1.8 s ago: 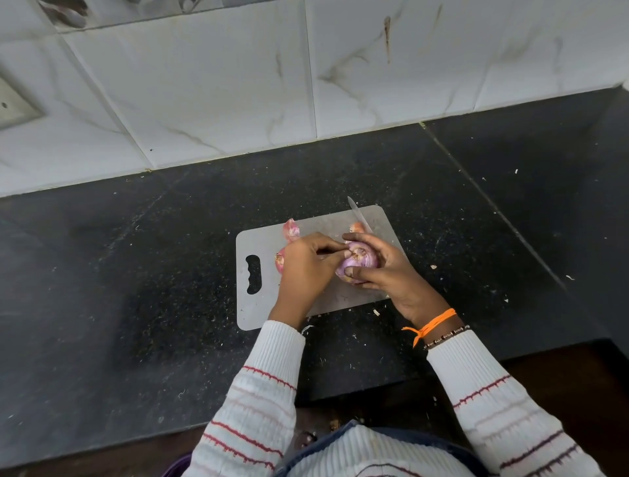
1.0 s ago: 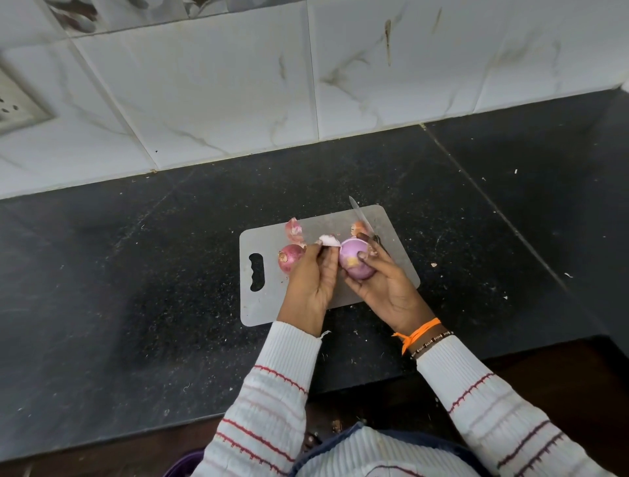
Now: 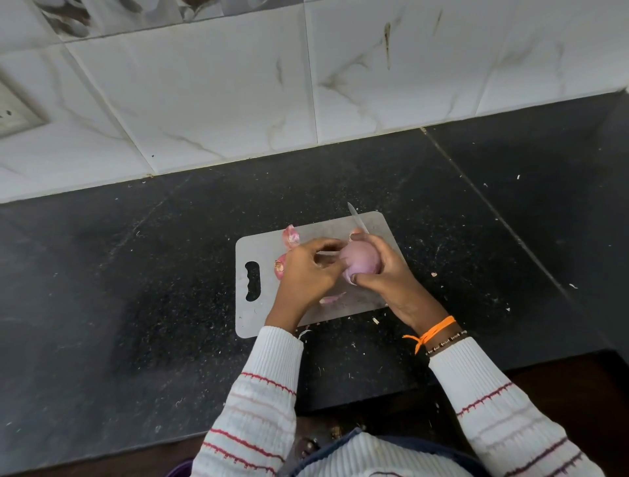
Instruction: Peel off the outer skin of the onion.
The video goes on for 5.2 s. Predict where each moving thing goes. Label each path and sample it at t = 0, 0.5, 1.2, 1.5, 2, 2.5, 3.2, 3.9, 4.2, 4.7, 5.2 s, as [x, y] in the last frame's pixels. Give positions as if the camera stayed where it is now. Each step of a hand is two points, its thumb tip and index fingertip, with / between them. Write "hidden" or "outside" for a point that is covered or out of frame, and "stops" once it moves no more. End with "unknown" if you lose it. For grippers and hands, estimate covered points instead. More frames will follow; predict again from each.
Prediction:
light purple onion: [360, 261] [356, 261] [351, 270] [354, 263] [352, 260] [358, 255] [363, 256] [357, 263] [358, 262] stops
left hand: [348, 258]/[347, 241] [350, 268]/[344, 252] [334, 272]/[339, 261] [335, 259]/[336, 240] [338, 267]/[336, 258] [332, 260]/[336, 251] [334, 268]/[342, 251] [346, 266]/[344, 251] [331, 260]/[337, 246] [332, 268]/[330, 269] [332, 260]/[331, 260]
right hand: [344, 279]/[347, 237] [345, 284]/[346, 239] [332, 292]/[339, 250] [339, 283]/[344, 239] [337, 280]/[348, 236] [358, 259]/[350, 234] [354, 254]/[351, 231] [347, 284]/[342, 244] [344, 281]/[345, 239] [344, 276]/[349, 237] [356, 259]/[353, 235]

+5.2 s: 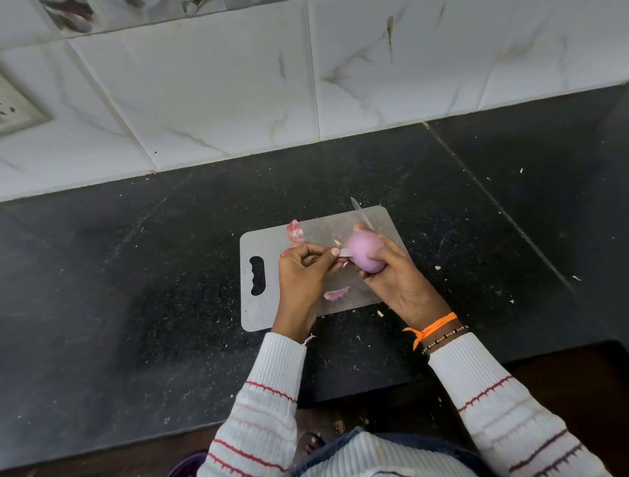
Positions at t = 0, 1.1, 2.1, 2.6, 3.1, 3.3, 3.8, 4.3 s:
left hand: [337, 253]/[336, 253] [336, 254]/[335, 252] [344, 259]/[343, 253] [333, 265]/[336, 259] [329, 263]/[338, 240] [338, 244]/[344, 233] [353, 268]/[350, 251] [333, 259]/[339, 252]
right hand: [361, 252]/[357, 228] [337, 281]/[339, 237] [342, 281]/[346, 233] [338, 276]/[343, 233] [355, 259]/[352, 222] [350, 273]/[352, 235] [350, 285]/[340, 238] [340, 283]/[338, 235]

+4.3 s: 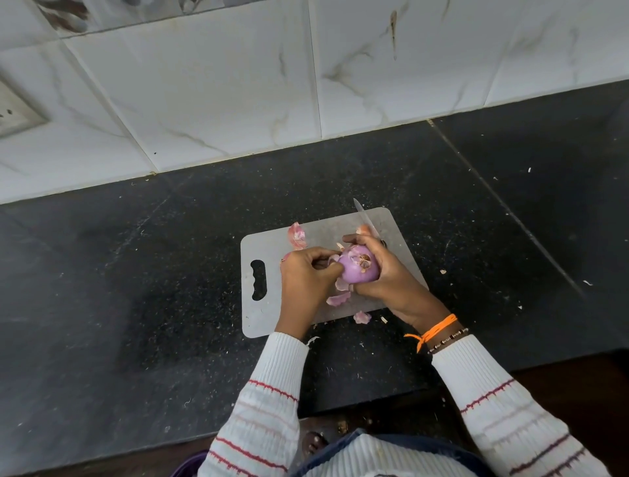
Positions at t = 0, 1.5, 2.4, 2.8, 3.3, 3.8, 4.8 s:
light purple onion: [359, 265] [357, 268] [381, 247] [374, 248] [358, 255] [359, 255] [352, 269]
left hand: [335, 265]/[341, 257] [344, 271]/[344, 260] [328, 263]/[335, 262] [353, 244]/[347, 230] [340, 244]/[341, 247] [332, 246]/[342, 244] [330, 256]/[335, 257]
right hand: [343, 290]/[341, 240] [341, 290]/[337, 249] [392, 233]/[362, 230] [384, 238]/[357, 232] [362, 241]/[349, 235] [340, 276]/[358, 233] [344, 291]/[345, 247]

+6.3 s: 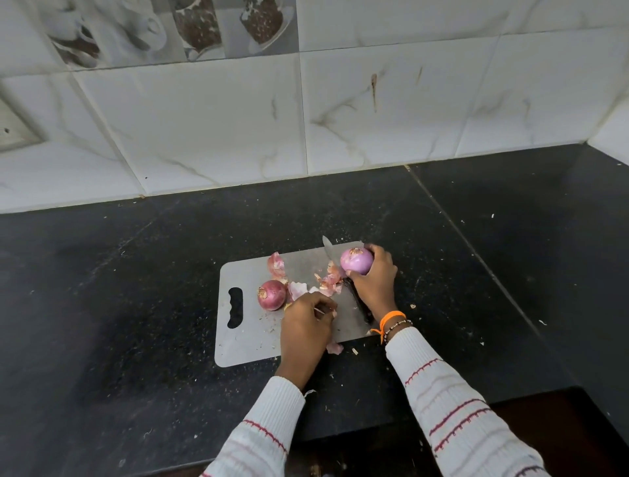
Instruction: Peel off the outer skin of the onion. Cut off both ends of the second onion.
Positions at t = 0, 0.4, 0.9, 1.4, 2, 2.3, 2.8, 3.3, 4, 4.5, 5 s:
dark red onion: [272, 295] [269, 291] [272, 294] [238, 292] [262, 291] [272, 293] [294, 289] [300, 292] [297, 289] [298, 287] [296, 283]
black-handled knife: [342, 271] [342, 271] [321, 278] [259, 291] [299, 283] [267, 297] [291, 276] [292, 282] [283, 281] [266, 263] [256, 230]
pile of onion peels: [316, 285] [316, 285] [316, 285] [266, 299] [248, 301] stops
left hand: [329, 313]/[338, 308] [300, 296]/[305, 290] [275, 313]/[270, 282] [246, 313]/[235, 283] [281, 306]/[261, 276] [292, 305]/[265, 277] [307, 300]/[291, 265] [312, 303]/[300, 281] [308, 292]/[300, 282] [305, 289]/[292, 271] [300, 290]/[292, 273]
right hand: [349, 273]/[365, 247] [353, 287]/[361, 270] [338, 304]/[345, 293] [278, 317]/[285, 309] [328, 306]/[336, 300] [304, 322]/[309, 314] [335, 293]/[326, 294] [330, 300]/[333, 303] [329, 309]/[332, 299] [322, 306]/[321, 312] [316, 313]/[317, 298]

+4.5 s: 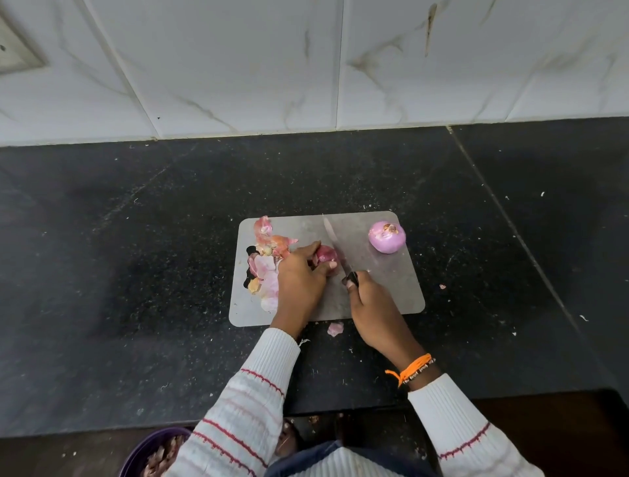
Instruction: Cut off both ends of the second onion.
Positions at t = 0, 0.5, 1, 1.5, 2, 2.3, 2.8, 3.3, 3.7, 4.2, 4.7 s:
black-handled knife: [344, 263] [335, 254] [333, 249] [335, 256] [339, 255] [359, 243] [359, 221] [351, 224] [354, 236] [343, 251] [344, 259]
left hand: [329, 259]/[316, 237] [324, 259]/[315, 240] [326, 261]/[316, 240] [333, 261]/[320, 248] [330, 276]/[323, 249] [330, 279]/[319, 254] [341, 273]/[325, 245] [321, 247]/[324, 258] [329, 255]/[327, 237] [328, 263]/[314, 238] [329, 266]/[322, 241]
right hand: [348, 279]/[346, 285] [341, 285]/[342, 269] [339, 280]/[341, 262] [342, 278]/[344, 261] [348, 277]/[347, 270] [359, 260]/[364, 249] [343, 250]/[348, 236] [346, 248]/[343, 242] [336, 262]/[339, 247] [348, 264]/[344, 274] [349, 278]/[351, 281]

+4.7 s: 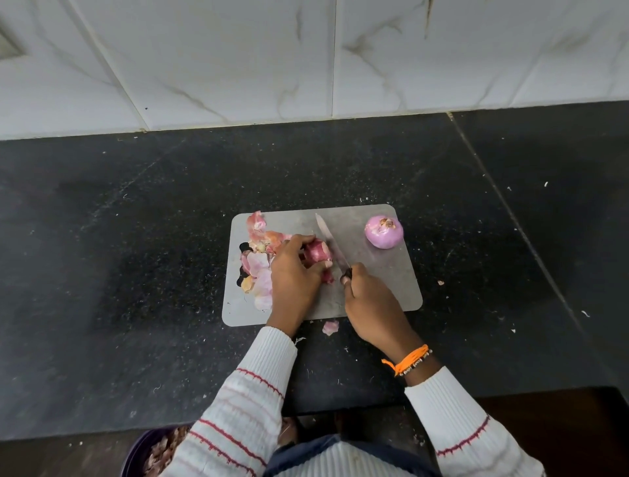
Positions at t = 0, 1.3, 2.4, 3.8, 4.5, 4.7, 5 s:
dark red onion: [317, 254] [316, 247] [314, 245] [306, 237] [299, 254] [302, 259] [308, 259]
black-handled knife: [339, 257] [331, 247] [323, 241] [351, 221] [322, 265] stops
left hand: [324, 263]/[316, 237] [316, 251]/[310, 230] [310, 250]/[314, 227] [297, 228]/[304, 234] [290, 232]/[310, 235] [301, 242]/[317, 243] [298, 236]/[320, 242]
right hand: [344, 276]/[346, 279] [341, 268]/[335, 257] [332, 255]/[329, 249] [347, 245]/[346, 238] [322, 288]/[321, 290] stops

